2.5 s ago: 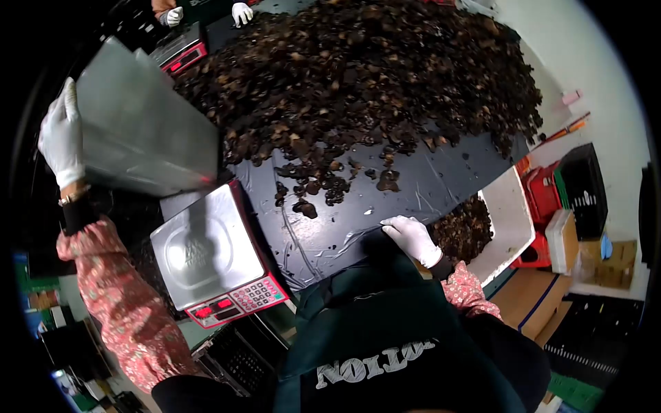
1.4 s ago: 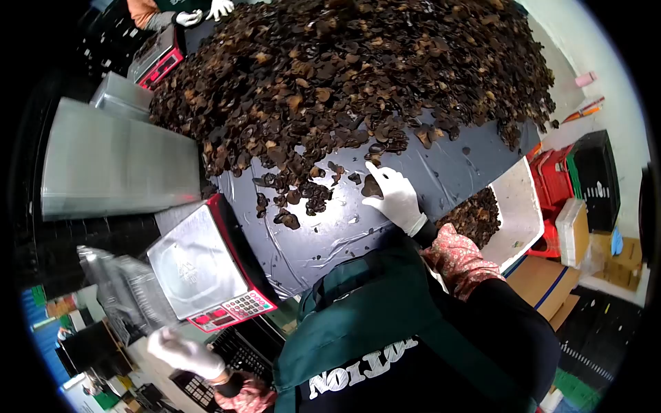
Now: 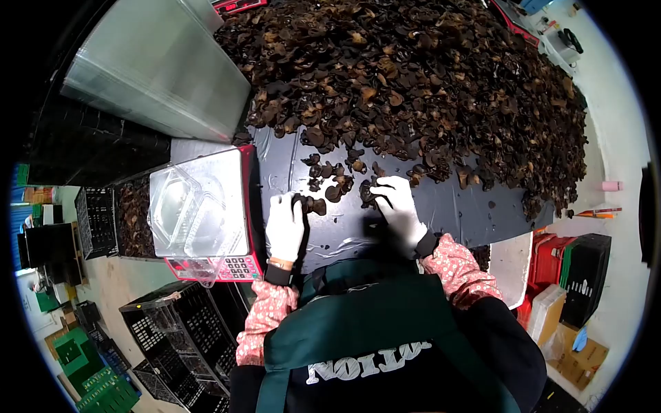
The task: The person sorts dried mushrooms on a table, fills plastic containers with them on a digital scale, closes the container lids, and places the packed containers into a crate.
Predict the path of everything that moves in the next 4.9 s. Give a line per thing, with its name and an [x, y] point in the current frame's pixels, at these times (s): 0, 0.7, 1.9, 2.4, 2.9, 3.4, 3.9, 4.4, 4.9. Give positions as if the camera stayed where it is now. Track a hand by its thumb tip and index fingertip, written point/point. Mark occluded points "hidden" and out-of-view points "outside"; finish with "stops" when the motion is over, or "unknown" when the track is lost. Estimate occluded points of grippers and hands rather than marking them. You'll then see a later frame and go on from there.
handful of dark mushrooms: [313, 206] [312, 213] [205, 231] [205, 231] [205, 231] [205, 231] [205, 231] [205, 231] hidden
handful of dark mushrooms: hidden hidden [335, 170] [337, 176] [310, 198] [318, 212] [318, 214] [203, 252] [188, 254]
left hand: [300, 202]/[294, 191] [311, 216]/[301, 203] [224, 231]/[220, 212] [326, 176]/[314, 161] [305, 198]/[303, 186] [323, 227]/[306, 207] [319, 213]/[317, 208] [195, 255]/[192, 245] [159, 263]/[158, 251]
right hand: [375, 199]/[372, 188] [349, 185]/[342, 175] [312, 197]/[309, 193] [384, 191]/[380, 187] [340, 182]/[337, 169] [339, 217]/[339, 191] [336, 197]/[335, 191] [222, 216]/[224, 208] [196, 268]/[175, 242]

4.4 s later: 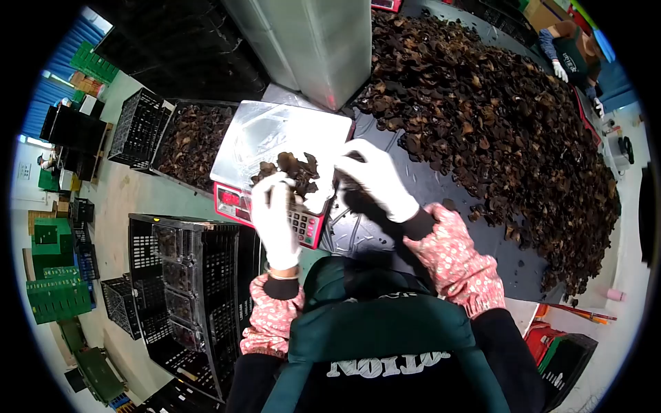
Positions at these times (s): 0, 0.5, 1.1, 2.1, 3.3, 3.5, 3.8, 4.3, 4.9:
handful of dark mushrooms: [285, 189] [260, 186] [288, 187] [288, 187] [288, 187] hidden hidden hidden hidden
few dark mushroom pieces: hidden hidden hidden [397, 221] [388, 214] [270, 178] [279, 174] hidden hidden
left hand: [281, 187]/[281, 177] [229, 179]/[232, 167] [346, 196]/[340, 174] [397, 214]/[403, 212] [383, 214]/[386, 207] [275, 180]/[276, 169] [286, 175]/[275, 162] [411, 199]/[417, 187] [448, 219]/[453, 199]
right hand: [337, 163]/[337, 158] [269, 201]/[260, 166] [353, 196]/[348, 176] [446, 209]/[447, 200] [481, 291]/[484, 286] [486, 282]/[492, 273] [489, 243]/[504, 234] [461, 209]/[468, 194] [484, 234]/[488, 226]

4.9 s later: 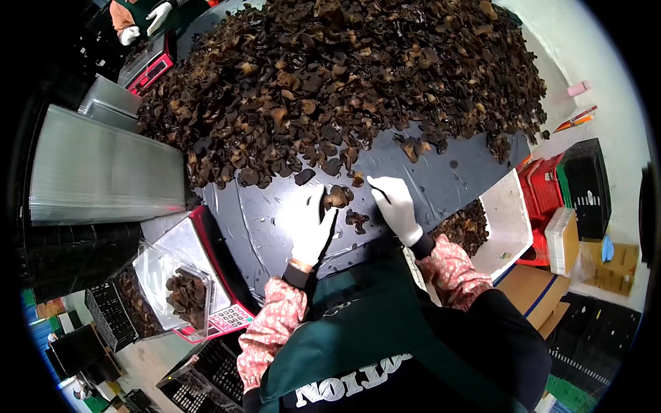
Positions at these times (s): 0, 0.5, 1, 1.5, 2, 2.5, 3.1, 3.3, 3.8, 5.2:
clear plastic clamshell container: [177, 289] [177, 289] [177, 289] [177, 289] [177, 289] [177, 289] [177, 289] [177, 289] [177, 289] [166, 302]
handful of brown mushrooms: [337, 197] [294, 216] [282, 222] [298, 228] [341, 207] [232, 293] [186, 330] [188, 346] [168, 307] [170, 309]
small clump of dark mushrooms: [357, 221] [357, 221] [357, 221] [357, 221] [359, 222] [294, 246] [176, 304] [174, 291] hidden hidden
left hand: [329, 209]/[318, 189] [284, 214]/[288, 204] [273, 222]/[278, 213] [278, 216]/[291, 217] [341, 206]/[333, 202] [233, 292]/[232, 287] [186, 330]/[176, 328] [172, 349]/[174, 338] [168, 308]/[153, 308] [161, 340]/[149, 333]
right hand: [373, 191]/[369, 181] [330, 174]/[328, 160] [304, 183]/[296, 171] [385, 166]/[378, 165] [360, 225]/[360, 210] [288, 237]/[283, 237] [181, 314]/[173, 309] [189, 310]/[183, 309] [218, 253]/[218, 253] [223, 266]/[220, 268]

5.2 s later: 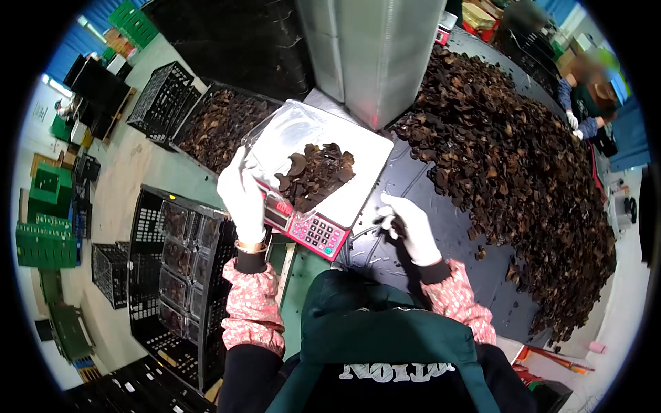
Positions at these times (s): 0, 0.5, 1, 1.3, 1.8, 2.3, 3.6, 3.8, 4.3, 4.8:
clear plastic clamshell container: [302, 159] [299, 161] [299, 161] [305, 159] [309, 169] [319, 175] [318, 176] [289, 215] [164, 274] [176, 231]
left hand: [244, 172]/[243, 152] [314, 247]/[321, 240] [294, 233]/[280, 215] [295, 210]/[278, 195] [267, 203]/[275, 188] [285, 204]/[276, 187] [291, 262]/[295, 248] [282, 239]/[273, 222] [152, 282]/[156, 279] [134, 192]/[129, 184]
right hand: [397, 206]/[385, 202] [431, 226]/[426, 212] [399, 194]/[403, 181] [341, 137]/[342, 124] [355, 135]/[348, 136] [360, 175]/[359, 173] [349, 147]/[348, 140] [304, 198]/[303, 186] [311, 236]/[305, 238] [403, 225]/[391, 224]

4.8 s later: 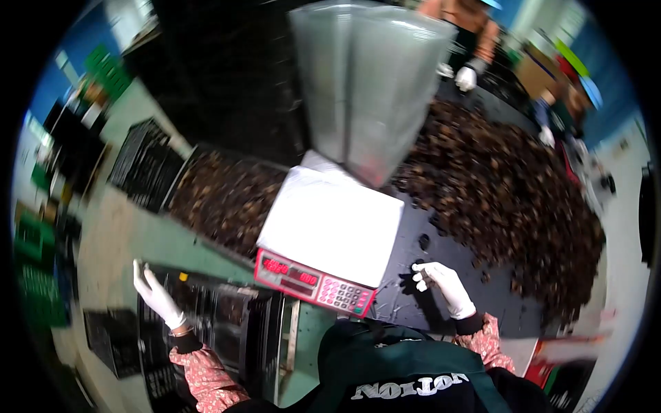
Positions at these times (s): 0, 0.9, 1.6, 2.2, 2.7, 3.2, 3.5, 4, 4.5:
clear plastic clamshell container: hidden [354, 22] [302, 213] [304, 229] stops
left hand: [146, 270]/[138, 262] [418, 21]/[412, 25] [341, 256]/[343, 255] [473, 228]/[480, 212] [481, 221]/[489, 203] [452, 267]/[462, 250] [454, 272]/[459, 250] [447, 268]/[451, 251] [460, 270]/[464, 249]
right hand: [429, 269]/[417, 270] [478, 314]/[473, 311] [516, 241]/[534, 230] [500, 228]/[511, 212] [496, 221]/[502, 204] [478, 276]/[482, 258] [495, 253]/[503, 239] [469, 244]/[469, 230] [479, 279]/[500, 255]

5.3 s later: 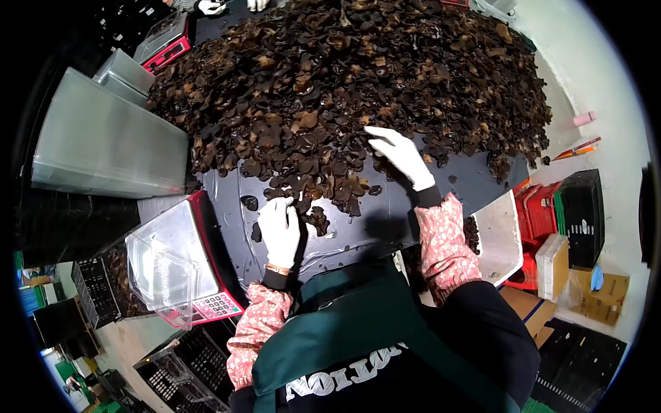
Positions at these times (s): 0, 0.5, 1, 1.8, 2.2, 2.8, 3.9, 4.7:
handful of dark mushrooms: [313, 218] [313, 218] [306, 210] [316, 214] [306, 215] [157, 297] [166, 288] [166, 288]
large light brown mushroom piece: hidden hidden hidden hidden [330, 161] [200, 235] [177, 305] [177, 305]
left hand: [293, 209]/[291, 200] [310, 195]/[301, 185] [288, 197]/[286, 193] [322, 223]/[311, 200] [300, 212]/[295, 205] [148, 296]/[144, 292] [301, 212]/[284, 188] [233, 247]/[216, 233]
right hand: [374, 144]/[368, 131] [398, 172]/[403, 154] [394, 172]/[397, 170] [315, 194]/[315, 148] [327, 159]/[326, 154] [173, 232]/[173, 233] [313, 199]/[311, 154] [300, 175]/[293, 167]

